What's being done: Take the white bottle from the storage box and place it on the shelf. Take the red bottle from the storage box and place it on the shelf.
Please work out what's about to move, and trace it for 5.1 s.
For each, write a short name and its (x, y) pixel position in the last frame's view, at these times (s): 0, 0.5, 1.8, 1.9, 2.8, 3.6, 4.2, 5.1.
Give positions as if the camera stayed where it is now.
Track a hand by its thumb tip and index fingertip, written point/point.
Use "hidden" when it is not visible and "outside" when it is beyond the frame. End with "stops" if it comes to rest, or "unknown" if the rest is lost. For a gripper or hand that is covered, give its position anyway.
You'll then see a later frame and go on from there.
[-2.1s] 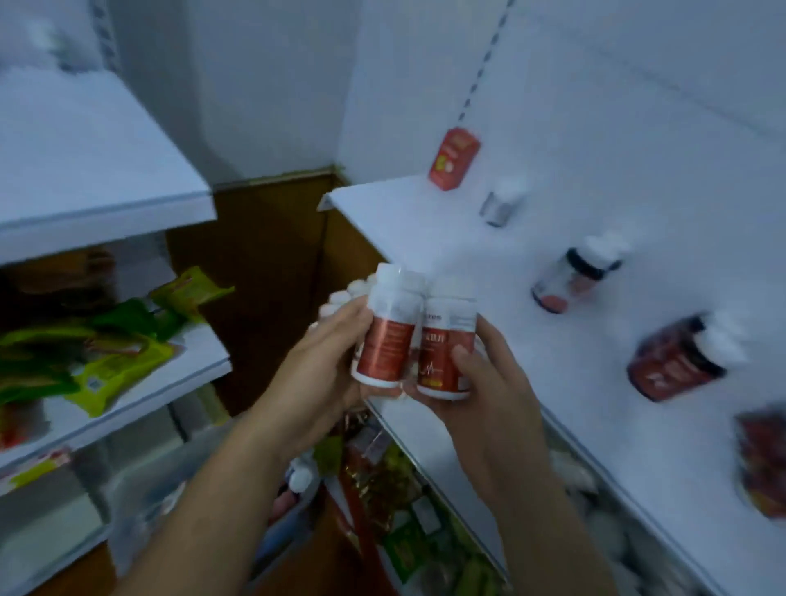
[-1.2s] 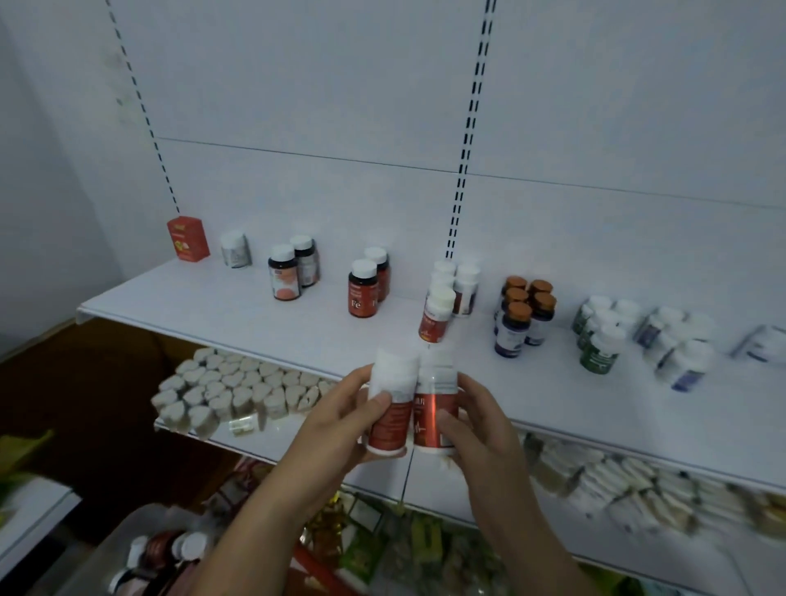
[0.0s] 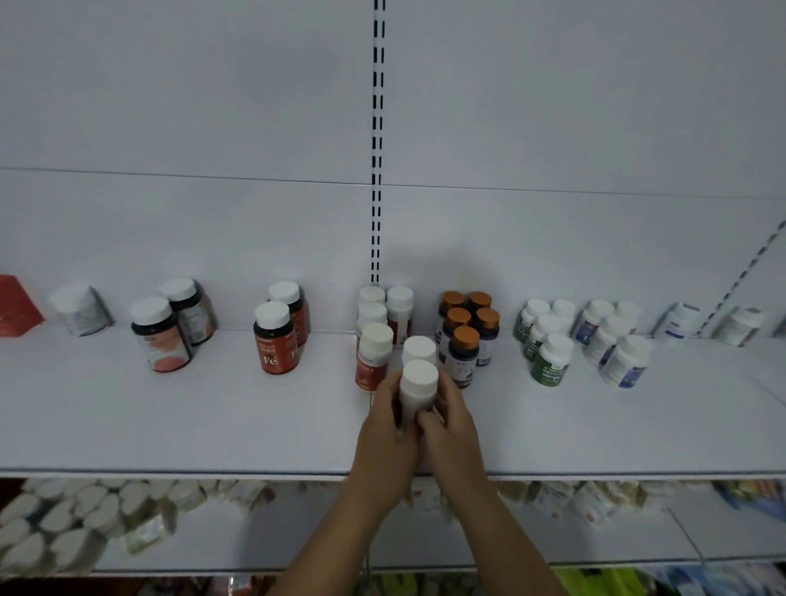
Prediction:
white bottle with red label: (418, 388) (416, 369) (401, 355) stops
white bottle with red label: (419, 351) (412, 335) (401, 318) stops
left hand: (416, 413)/(408, 370) (372, 387)/(359, 346) (358, 368)/(332, 326) (346, 375)/(322, 330) outside outside outside outside
right hand: (420, 410)/(427, 364) (401, 376)/(420, 346) (397, 382)/(408, 338) (393, 392)/(406, 336) outside outside outside outside

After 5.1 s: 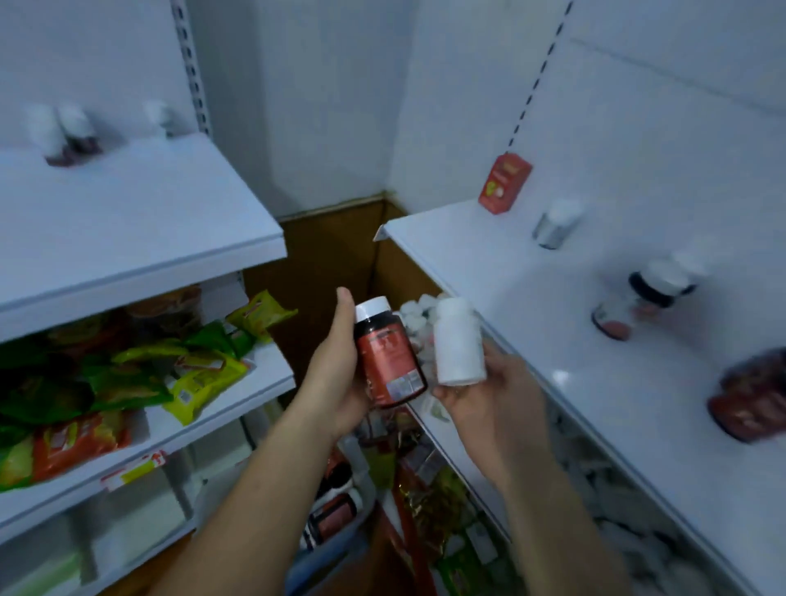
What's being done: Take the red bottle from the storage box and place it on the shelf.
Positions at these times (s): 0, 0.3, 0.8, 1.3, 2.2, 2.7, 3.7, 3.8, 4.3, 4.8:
red Fe bottle with white cap: (388, 354) (517, 369) (753, 457) outside outside (776, 431) (759, 431) stops
white bottle with blue label: (458, 342) (660, 377) outside outside outside outside hidden hidden hidden hidden
left hand: (350, 288)/(398, 323) (537, 311)/(519, 313) (765, 374)/outside outside outside outside outside outside unknown
right hand: (472, 355)/(441, 328) (667, 380)/(597, 349) outside outside outside outside outside unknown

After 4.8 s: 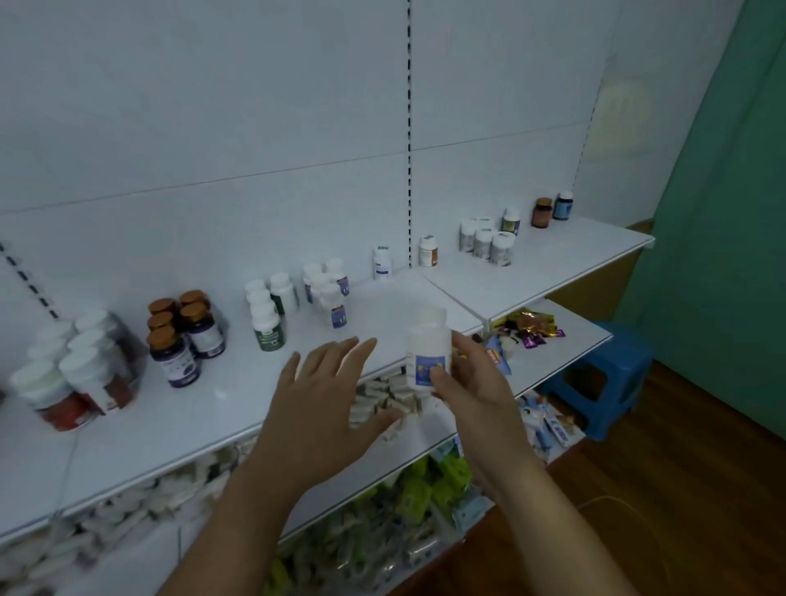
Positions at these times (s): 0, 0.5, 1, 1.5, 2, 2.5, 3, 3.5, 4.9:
white bottle with blue label: (427, 350) (393, 284) (350, 285) (349, 281) (349, 281) hidden hidden hidden hidden
left hand: (397, 406)/(372, 337) (360, 322)/(333, 277) (339, 307)/(306, 274) (351, 301)/(314, 272) (293, 362)/(219, 342) outside unknown
right hand: (433, 369)/(437, 333) (395, 307)/(402, 276) (349, 307)/(353, 293) (354, 303)/(356, 279) (294, 338)/(253, 290) outside unknown

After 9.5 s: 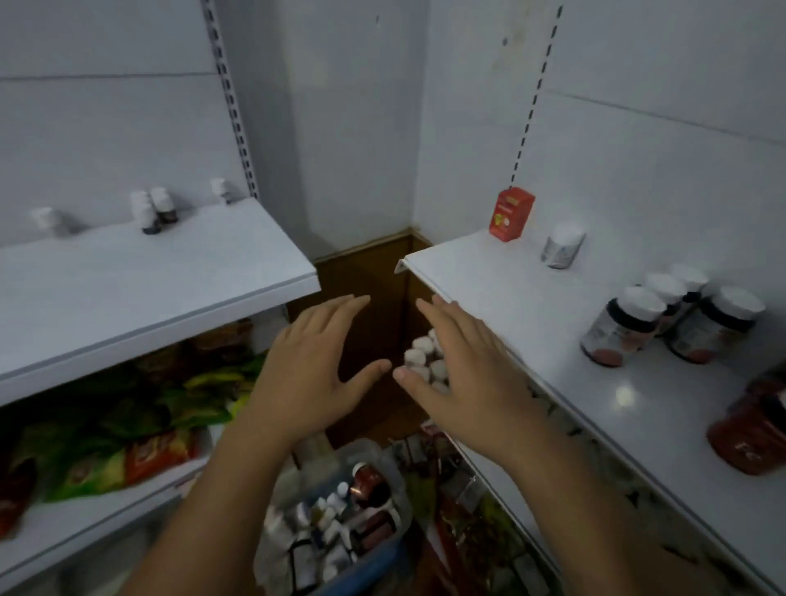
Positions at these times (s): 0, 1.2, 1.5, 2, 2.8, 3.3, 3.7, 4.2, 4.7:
red Fe bottle with white cap: (372, 530) (373, 533) (358, 531) (317, 413) (646, 410) outside outside outside outside
red Fe bottle with white cap: (367, 484) (354, 478) (351, 481) (361, 406) (732, 451) outside outside outside outside
left hand: (391, 358)/(367, 290) (379, 541)/(372, 522) (358, 541)/(355, 527) (318, 426)/(323, 414) (672, 441)/(659, 370) outside outside outside outside
right hand: (394, 362)/(418, 292) (350, 510)/(352, 475) (346, 501)/(350, 472) (352, 422)/(359, 392) (712, 481)/outside outside outside outside outside

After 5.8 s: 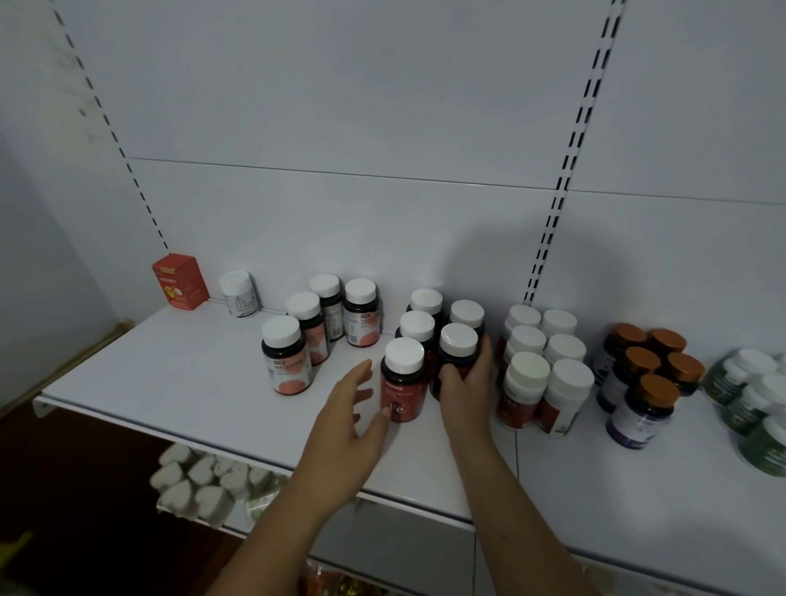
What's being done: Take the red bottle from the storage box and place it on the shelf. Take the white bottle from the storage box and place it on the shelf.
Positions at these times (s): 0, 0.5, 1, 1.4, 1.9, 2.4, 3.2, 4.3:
left hand: (385, 409)/(370, 360) (394, 410)/(383, 365) (394, 412)/(388, 371) (378, 401)/(363, 348) (59, 527)/(13, 453) outside outside outside
right hand: (447, 376)/(481, 334) (457, 371)/(487, 333) (455, 364)/(473, 327) (441, 396)/(463, 328) (78, 554)/(69, 444) outside outside outside

